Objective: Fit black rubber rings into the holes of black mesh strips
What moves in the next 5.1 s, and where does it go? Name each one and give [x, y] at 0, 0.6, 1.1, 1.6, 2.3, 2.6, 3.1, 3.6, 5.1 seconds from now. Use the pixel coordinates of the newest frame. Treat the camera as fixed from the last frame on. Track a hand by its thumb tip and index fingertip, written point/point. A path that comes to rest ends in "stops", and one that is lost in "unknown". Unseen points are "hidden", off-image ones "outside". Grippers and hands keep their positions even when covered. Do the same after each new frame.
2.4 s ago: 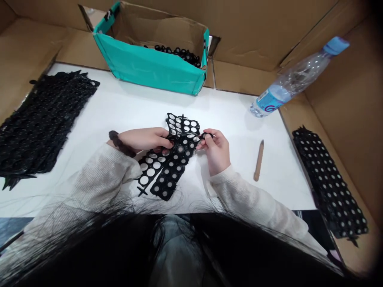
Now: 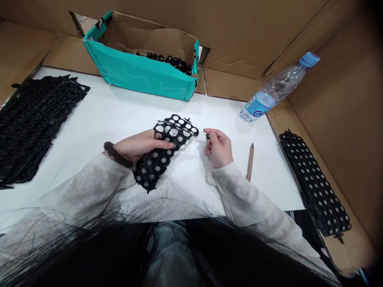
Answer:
black rubber mesh strip: [166, 151] [167, 154] [167, 153] [170, 158] [169, 160] [170, 161] [169, 156] [170, 156] [167, 156]
bunch of black rubber rings: [208, 136] hidden hidden [220, 131] [214, 132] [212, 132] hidden hidden [207, 136]
left hand: [178, 147]/[180, 145] [180, 155]/[184, 149] [181, 156]/[185, 152] [180, 159]/[170, 161] [178, 164]/[171, 165] [179, 163]/[179, 163] [178, 157]/[176, 156] [180, 157]/[174, 158] [178, 158]/[177, 161]
right hand: [211, 126]/[204, 131] [183, 150]/[183, 150] [189, 140]/[192, 152] [224, 124]/[214, 132] [180, 152]/[180, 161] [215, 124]/[204, 137] [185, 149]/[181, 153] [182, 152]/[176, 153] [210, 128]/[204, 135]

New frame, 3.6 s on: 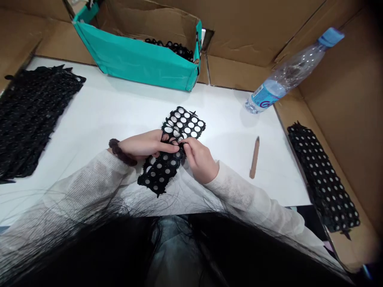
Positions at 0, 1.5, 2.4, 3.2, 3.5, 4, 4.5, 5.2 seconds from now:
bunch of black rubber rings: hidden [210, 129] hidden [189, 138] [192, 135] [199, 130] [188, 140] [190, 140]
left hand: [181, 151]/[175, 153] [179, 152]/[178, 155] [179, 153]/[176, 156] [179, 149]/[178, 152] [181, 146]/[181, 149] [180, 139]/[177, 142] [179, 154]/[182, 146] [177, 154]/[183, 147]
right hand: [184, 145]/[177, 147] [213, 120]/[206, 128] [181, 145]/[177, 144] [191, 133]/[184, 140] [196, 130]/[187, 136] [206, 123]/[197, 127] [191, 138]/[185, 140] [191, 132]/[187, 142]

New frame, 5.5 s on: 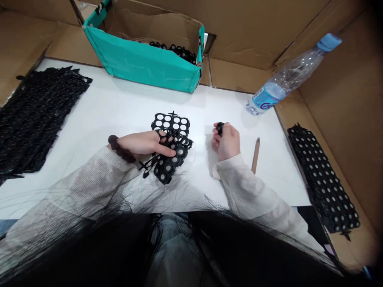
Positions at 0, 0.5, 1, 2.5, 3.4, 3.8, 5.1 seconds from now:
bunch of black rubber rings: [220, 128] [189, 139] [190, 138] [194, 136] [209, 131] [191, 147] [189, 150]
left hand: [179, 154]/[182, 150] [179, 155]/[179, 150] [183, 145]/[177, 149] [185, 144]/[183, 140] [184, 148]/[181, 145] [183, 151]/[182, 149] [185, 154]/[182, 153]
right hand: [226, 118]/[213, 127] [188, 139]/[184, 139] [190, 139]/[186, 138] [192, 138]/[188, 134] [201, 129]/[199, 132] [182, 151]/[184, 145] [184, 150]/[182, 150]

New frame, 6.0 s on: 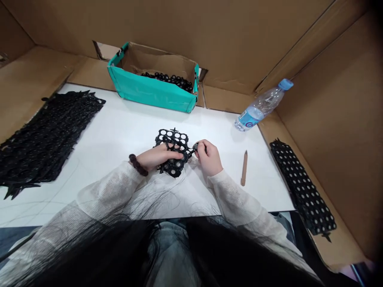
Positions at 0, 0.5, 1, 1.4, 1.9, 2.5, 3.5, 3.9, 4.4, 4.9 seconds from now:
bunch of black rubber rings: [197, 147] [215, 76] hidden hidden hidden hidden hidden hidden hidden hidden
bunch of black rubber rings: hidden hidden hidden hidden hidden hidden hidden [217, 139] [186, 151] hidden
left hand: [186, 156]/[184, 156] [187, 161]/[185, 160] [177, 171]/[186, 160] [184, 159]/[184, 158] [189, 163]/[187, 165] [187, 166]/[186, 168] [186, 160]/[183, 160] [185, 161]/[181, 163] [186, 159]/[181, 163] [185, 158]/[183, 158]
right hand: [197, 142]/[194, 150] [221, 63]/[214, 76] [174, 57]/[175, 60] [182, 71]/[180, 81] [191, 172]/[195, 154] [193, 156]/[189, 159] [184, 161]/[184, 158] [218, 136]/[214, 142] [186, 152]/[187, 153] [188, 146]/[188, 152]

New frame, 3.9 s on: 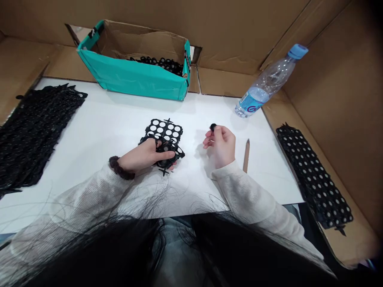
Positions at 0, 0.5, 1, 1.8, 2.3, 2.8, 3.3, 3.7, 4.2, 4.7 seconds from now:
black rubber mesh strip: [164, 143] [164, 142] [164, 141] [163, 138] [163, 138] [163, 139] [162, 138] [162, 136] stops
bunch of black rubber rings: [213, 128] [177, 144] hidden hidden [185, 137] [183, 137] [181, 140] [177, 143] [186, 135] [179, 139]
left hand: [177, 155]/[174, 157] [177, 153]/[173, 157] [176, 151]/[175, 152] [173, 147]/[169, 151] [175, 145]/[172, 149] [175, 146]/[172, 146] [174, 149]/[168, 149] [174, 149]/[171, 148] [174, 141]/[173, 139] [174, 143]/[169, 140]
right hand: [213, 123]/[210, 132] [177, 144]/[178, 145] [178, 138]/[181, 144] [174, 148]/[178, 147] [184, 133]/[186, 138] [184, 137]/[185, 136] [179, 141]/[181, 141] [171, 151]/[179, 145] [190, 130]/[190, 134] [177, 143]/[181, 140]

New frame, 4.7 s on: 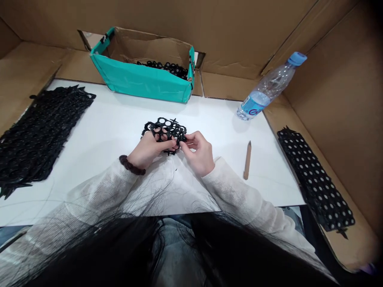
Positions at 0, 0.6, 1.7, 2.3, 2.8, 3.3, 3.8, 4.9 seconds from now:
black rubber mesh strip: [165, 134] [165, 133] [166, 134] [166, 134] [166, 134] [166, 135] [166, 134] [162, 141]
bunch of black rubber rings: [183, 140] [183, 141] [184, 144] [190, 138] [185, 142] [185, 142] [191, 138] hidden
left hand: [178, 143]/[173, 140] [177, 145]/[168, 142] [179, 149]/[177, 150] [174, 142]/[176, 149] [183, 148]/[176, 150] [182, 147]/[174, 148] [183, 147]/[177, 146] [177, 152]/[177, 159]
right hand: [181, 143]/[185, 140] [177, 145]/[185, 143] [180, 151]/[188, 146] [187, 141]/[194, 140] [182, 145]/[189, 143] [182, 147]/[187, 144] [187, 139]/[195, 140] [174, 48]/[177, 54]

